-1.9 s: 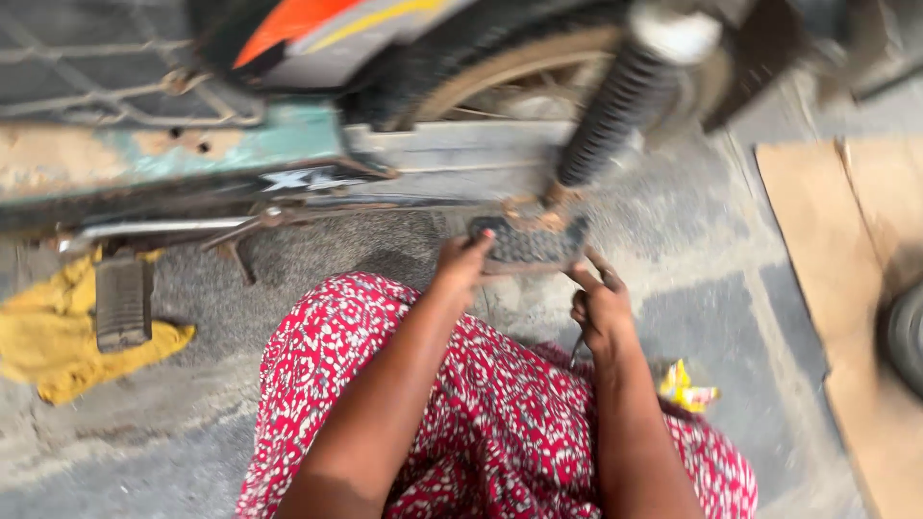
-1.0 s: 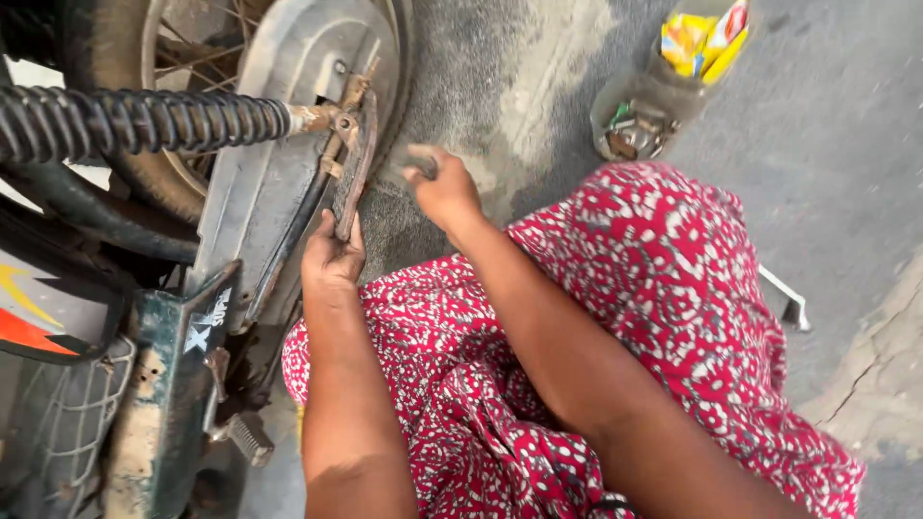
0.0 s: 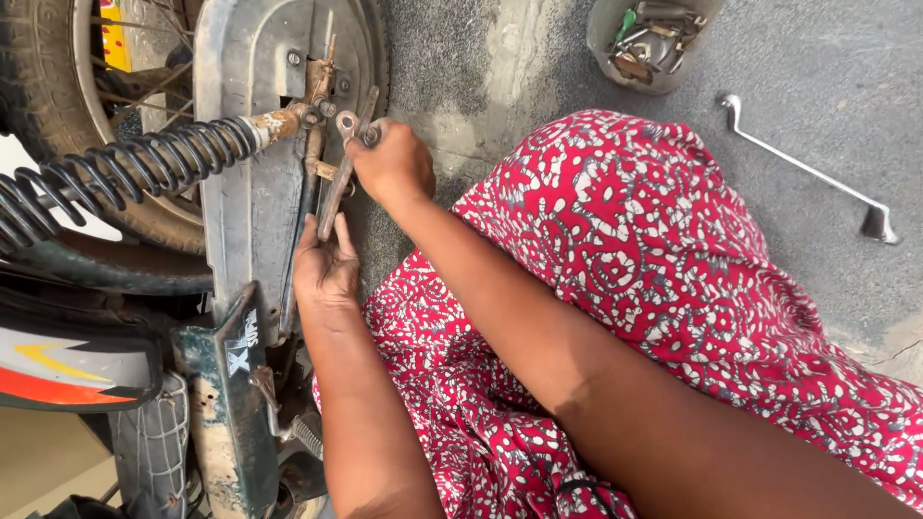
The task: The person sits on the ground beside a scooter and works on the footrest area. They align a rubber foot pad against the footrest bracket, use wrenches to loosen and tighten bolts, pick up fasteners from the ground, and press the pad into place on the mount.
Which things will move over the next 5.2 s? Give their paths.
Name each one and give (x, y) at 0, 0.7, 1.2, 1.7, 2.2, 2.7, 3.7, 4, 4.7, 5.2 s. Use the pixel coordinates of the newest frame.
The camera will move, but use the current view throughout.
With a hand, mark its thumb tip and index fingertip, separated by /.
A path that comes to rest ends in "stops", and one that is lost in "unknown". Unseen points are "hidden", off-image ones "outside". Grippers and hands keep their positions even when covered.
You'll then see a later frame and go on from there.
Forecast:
rusty footrest plate with studded rubber pad: (345, 164) (345, 158) (339, 155) (339, 181) (361, 175) (363, 164) (347, 152) (344, 149) (354, 153) (364, 157)
thin dark metal wrench: (371, 137) (371, 129) (361, 123) (348, 116) (384, 116) (443, 191) (384, 118) (377, 120) hidden hidden
left hand: (308, 217)/(320, 208) (318, 218)/(329, 210) (325, 221)/(333, 211) (316, 208)/(337, 193) (349, 195)/(348, 177) (342, 214)/(347, 210) (316, 211)/(326, 205) (315, 208)/(328, 203) (324, 210)/(338, 198) (360, 224)/(356, 215)
right hand: (349, 143)/(368, 140) (352, 141)/(372, 133) (350, 135)/(368, 123) (326, 130)/(320, 114) (349, 146)/(366, 129) (377, 120)/(392, 125) (358, 120)/(366, 124) (349, 128)/(363, 131) (381, 140)/(398, 129) (392, 134)/(396, 117)

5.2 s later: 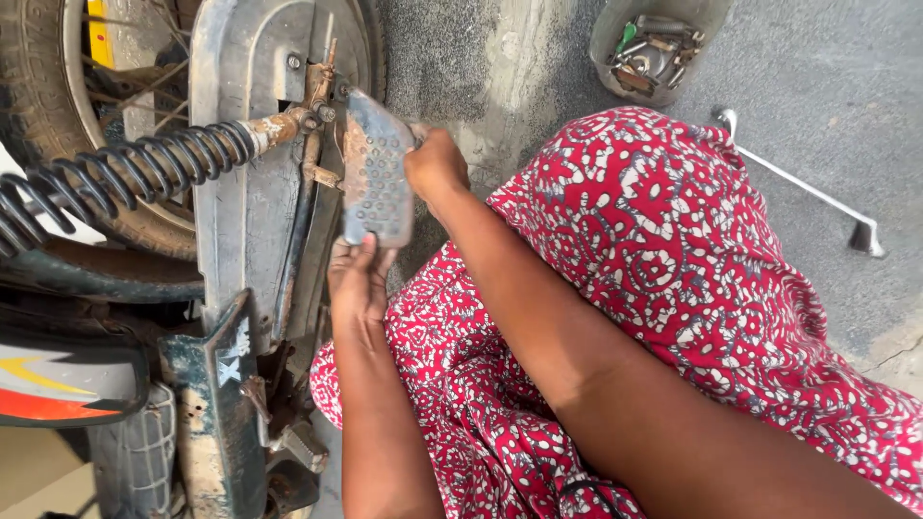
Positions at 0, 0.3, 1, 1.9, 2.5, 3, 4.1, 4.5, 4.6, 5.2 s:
rusty footrest plate with studded rubber pad: (376, 170) (365, 176) (399, 188) (365, 209) (355, 202) (338, 190) (409, 185) (380, 186) (376, 188) (354, 183)
thin dark metal wrench: hidden hidden (457, 105) (462, 191) (454, 198) hidden (482, 207) (476, 205) (470, 210) (448, 192)
left hand: (368, 235)/(363, 226) (367, 221)/(355, 203) (372, 250)/(357, 232) (331, 270)/(351, 249) (324, 271)/(355, 243) (311, 246)/(318, 225) (406, 256)/(376, 240) (375, 240)/(375, 226) (371, 237)/(376, 229) (343, 232)/(355, 218)
right hand: (407, 149)/(410, 133) (373, 133)/(348, 112) (462, 116)/(442, 95) (395, 157)/(392, 137) (374, 152)/(375, 116) (344, 170)/(339, 147) (421, 140)/(407, 146) (421, 154)/(422, 153) (416, 152)/(421, 155) (383, 142)/(388, 128)

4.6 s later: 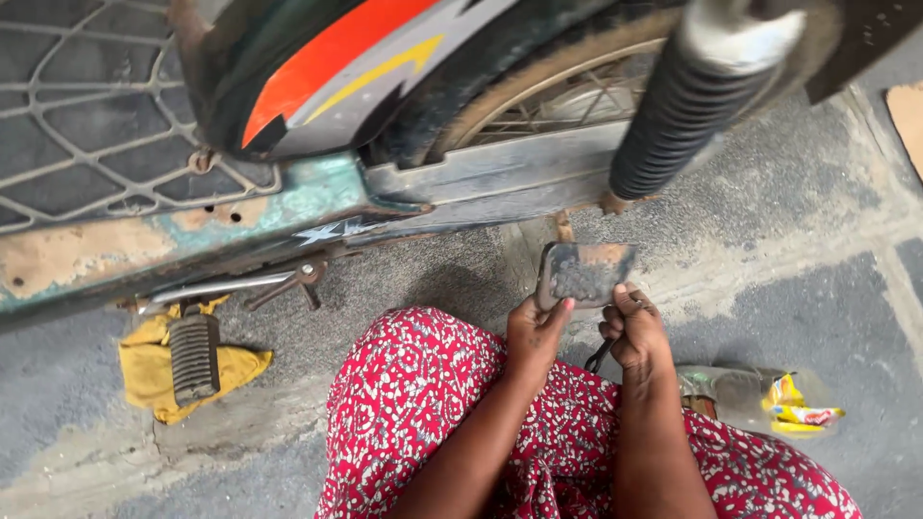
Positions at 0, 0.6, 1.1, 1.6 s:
rusty footrest plate with studded rubber pad: (586, 272) (581, 253) (569, 240) (580, 238)
thin dark metal wrench: (600, 350) (614, 331) hidden hidden
left hand: (570, 301)/(571, 297) (553, 271)/(549, 265) (527, 247)/(540, 241) (523, 241)/(550, 253)
right hand: (618, 285)/(619, 291) (626, 264)/(630, 259) (581, 270)/(611, 259) (579, 272)/(612, 256)

